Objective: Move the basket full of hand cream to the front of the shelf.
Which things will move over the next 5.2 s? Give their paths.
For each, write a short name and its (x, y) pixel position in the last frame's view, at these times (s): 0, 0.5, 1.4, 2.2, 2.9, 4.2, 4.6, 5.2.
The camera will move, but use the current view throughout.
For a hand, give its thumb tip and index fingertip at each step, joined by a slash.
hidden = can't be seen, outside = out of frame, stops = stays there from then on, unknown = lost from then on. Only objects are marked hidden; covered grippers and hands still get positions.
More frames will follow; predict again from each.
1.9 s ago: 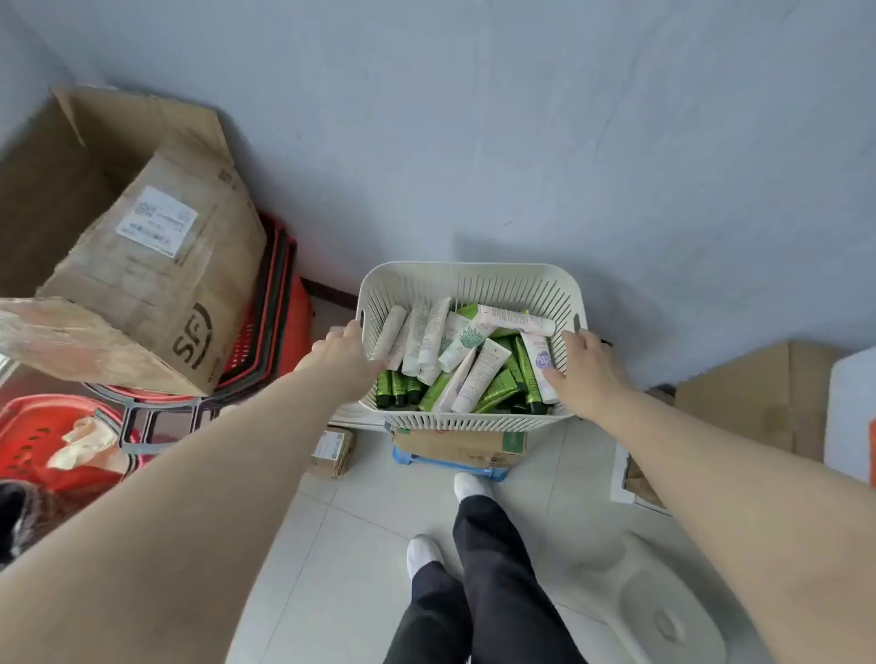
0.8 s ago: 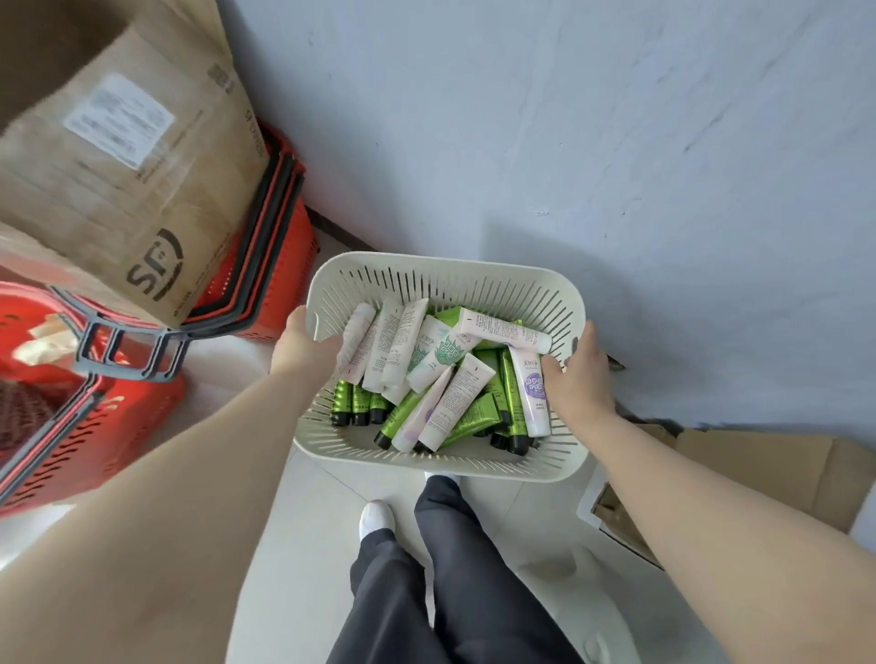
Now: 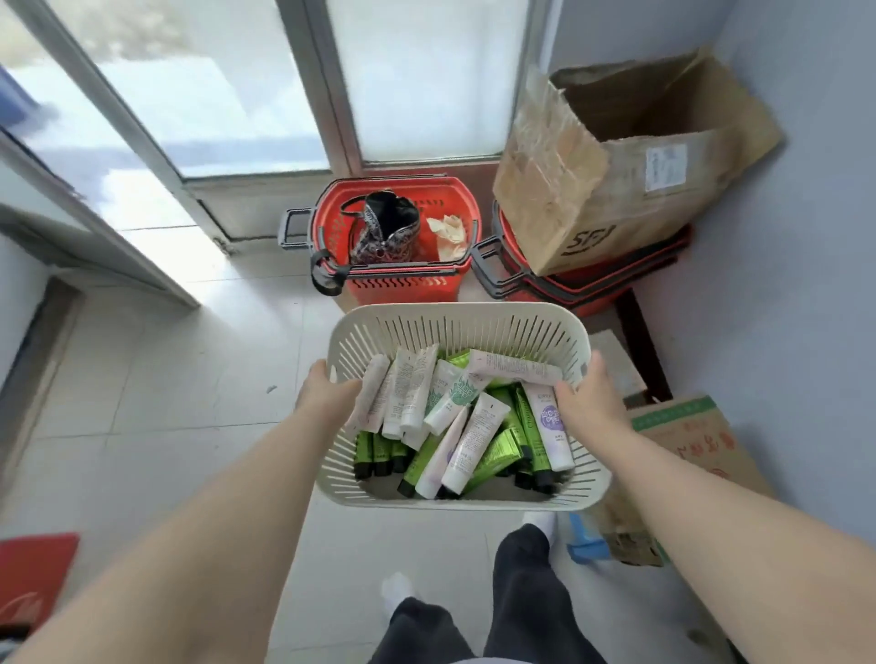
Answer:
white slotted plastic basket: (463, 407) (159, 529) outside hidden hidden hidden hidden hidden
left hand: (352, 380)/(330, 362) outside outside unknown
right hand: (555, 375)/(582, 355) (225, 425)/(238, 391) outside outside unknown

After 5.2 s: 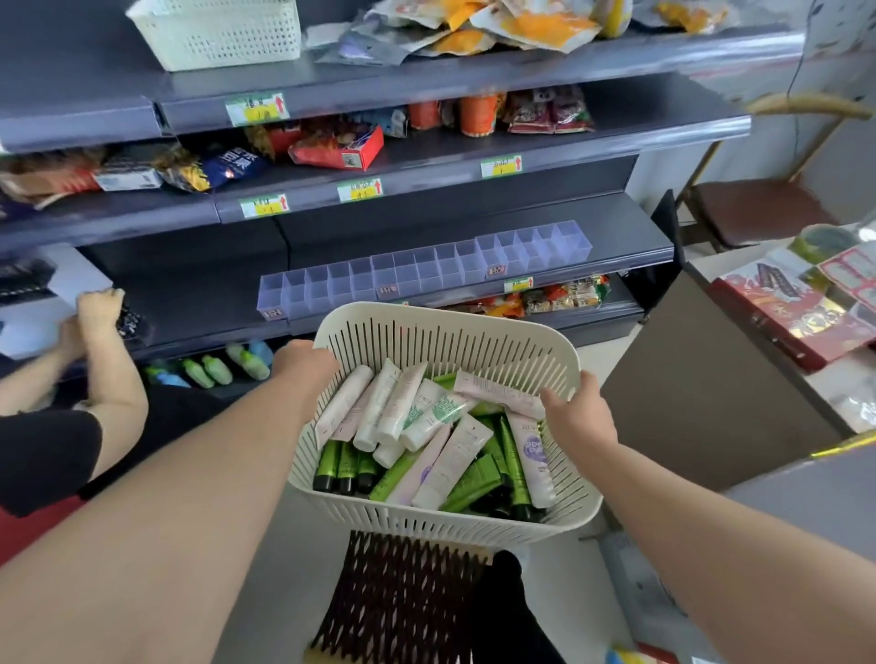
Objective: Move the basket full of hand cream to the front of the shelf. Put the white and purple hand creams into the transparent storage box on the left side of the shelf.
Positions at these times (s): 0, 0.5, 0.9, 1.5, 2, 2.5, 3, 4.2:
white slotted plastic basket: (445, 423) (460, 340) (462, 341) (413, 355) (419, 366) stops
left hand: (323, 365)/(331, 362) (366, 318)/(359, 307) (377, 315)/(370, 307) (347, 344)/(330, 334) (362, 356)/(351, 350) (366, 361)/(355, 353) (387, 371)/(379, 349) (394, 326)/(405, 317)
right hand: (548, 387)/(582, 373) (541, 305)/(555, 293) (537, 305)/(555, 294) (474, 321)/(491, 308) (468, 340)/(479, 329) (460, 337)/(469, 326) (454, 360)/(450, 336) (440, 336)/(438, 309)

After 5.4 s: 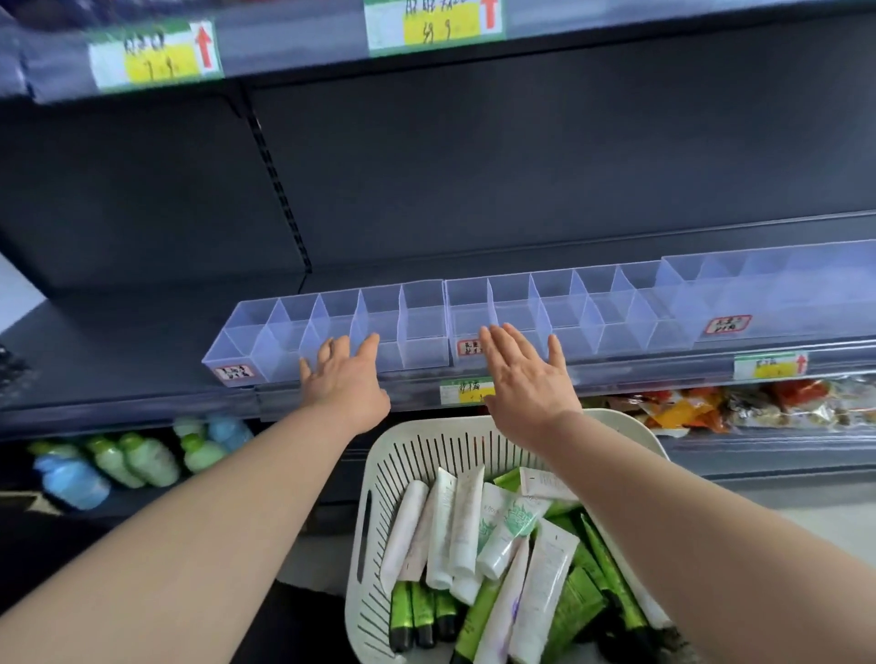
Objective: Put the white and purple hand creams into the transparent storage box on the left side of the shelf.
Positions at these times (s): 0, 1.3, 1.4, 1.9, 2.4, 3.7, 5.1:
white tube with green label: (467, 522) (467, 522) (477, 523) (478, 498) (454, 462) (397, 238) (443, 255)
pale tube with purple label: (550, 485) (550, 485) (553, 479) (543, 471) (525, 475) (486, 272) (440, 300)
left hand: (379, 386)/(371, 325) (478, 497)/(469, 495) (476, 501)/(466, 495) (485, 496)/(477, 490) (457, 432)/(450, 426) (385, 228)/(378, 222) (406, 297)/(406, 265)
right hand: (490, 380)/(485, 319) (583, 494)/(558, 465) (585, 498)/(559, 468) (569, 488)/(545, 450) (514, 439)/(521, 451) (501, 245)/(502, 230) (455, 273)/(453, 236)

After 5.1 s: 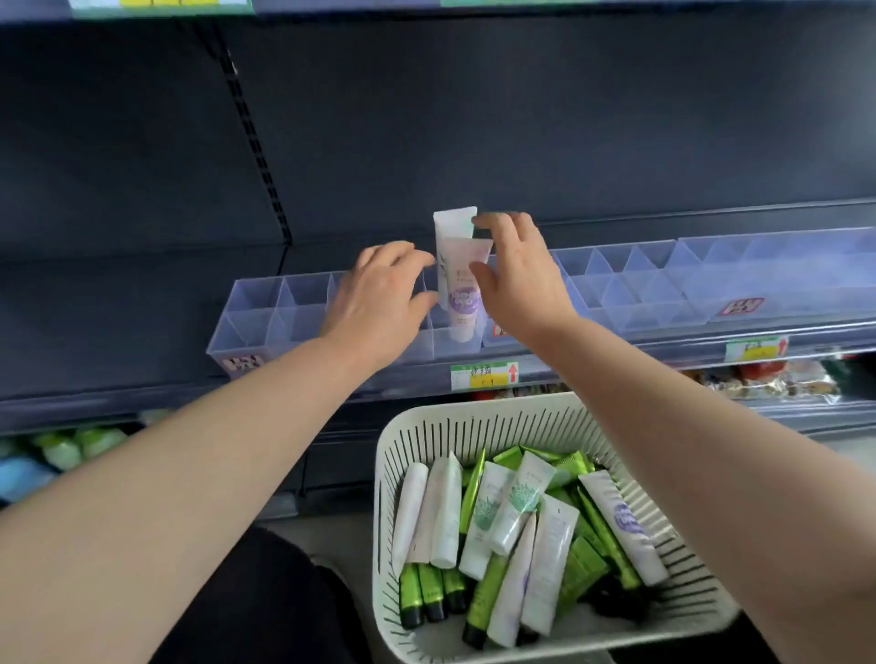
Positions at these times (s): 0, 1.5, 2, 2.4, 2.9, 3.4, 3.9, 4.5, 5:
white tube with green label: (519, 504) (570, 455) (595, 486) (576, 467) (484, 377) (383, 251) (399, 274) (404, 274) (410, 265)
white tube with green label: (485, 518) (485, 518) (510, 505) (501, 498) (404, 365) (315, 262) (332, 243) (351, 271) (346, 257)
left hand: (431, 286)/(428, 250) (494, 487)/(494, 466) (509, 508)/(492, 502) (516, 470)/(503, 468) (392, 332)/(383, 319) (278, 231)/(278, 222) (303, 215)/(304, 198) (326, 238)/(341, 204) (368, 260)/(381, 227)
right hand: (482, 260)/(479, 220) (578, 438)/(563, 420) (595, 454)/(574, 440) (585, 441)/(565, 424) (498, 343)/(473, 322) (399, 212)/(381, 205) (407, 235)/(391, 214) (408, 237)/(385, 194) (463, 320)/(437, 282)

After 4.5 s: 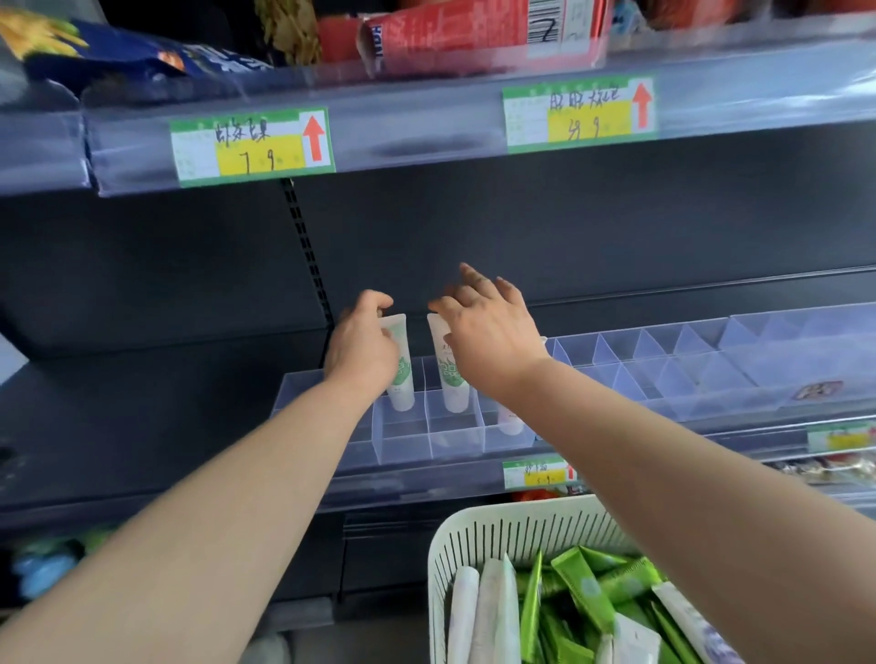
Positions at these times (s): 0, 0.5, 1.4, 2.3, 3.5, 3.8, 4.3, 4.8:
white tube with green label: (450, 364) (456, 347) stops
white tube with green label: (634, 643) (634, 643) (634, 643) (672, 656) (566, 492) (558, 480) (507, 467) (341, 353)
pale tube with purple label: (605, 650) (605, 650) (605, 650) (605, 650) (457, 388) (463, 381) (454, 408) (454, 408)
left hand: (374, 333)/(388, 299) (420, 361)/(431, 327) (565, 612)/(560, 586) (595, 623)/(586, 615) (413, 358)/(428, 341) (428, 344)/(443, 333) (377, 357)/(392, 329) (269, 393)/(289, 365)
right hand: (455, 331)/(431, 290) (517, 418)/(489, 379) (656, 648)/(636, 616) (675, 595)/(661, 576) (576, 444)/(554, 421) (568, 435)/(549, 417) (514, 423)/(495, 402) (342, 305)/(335, 292)

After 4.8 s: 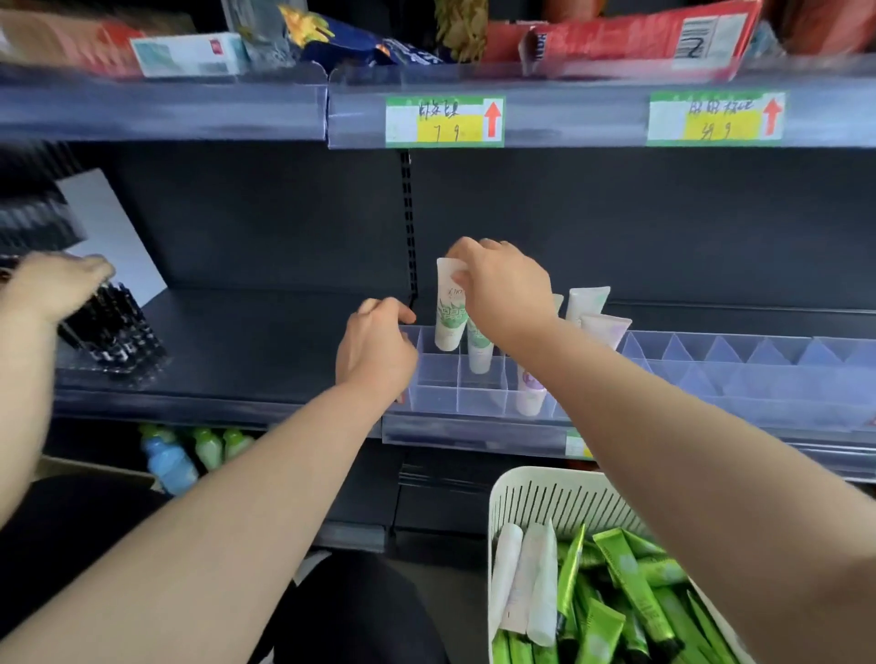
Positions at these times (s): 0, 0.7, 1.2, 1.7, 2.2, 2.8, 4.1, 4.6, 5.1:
white tube with green label: (452, 304) (439, 327) stops
white tube with green label: (543, 583) (543, 583) (543, 583) (543, 583) (551, 584) (571, 605) (497, 437) (400, 300) (402, 320)
pale tube with purple label: (720, 623) (720, 623) (720, 623) (720, 623) (706, 606) (682, 613) (571, 437) (498, 382) (483, 340)
left hand: (389, 327)/(405, 308) (394, 352)/(408, 332) (478, 413)/(503, 397) (568, 545)/(578, 538) (552, 560)/(552, 533) (583, 565)/(556, 553) (492, 397)/(492, 393) (369, 273)/(380, 266) (381, 283)/(391, 286)
right hand: (464, 262)/(457, 252) (441, 290)/(435, 271) (565, 407)/(547, 386) (733, 591)/(702, 555) (724, 632)/(722, 572) (696, 618)/(693, 593) (576, 394)/(567, 386) (507, 338)/(500, 333) (496, 300)/(487, 297)

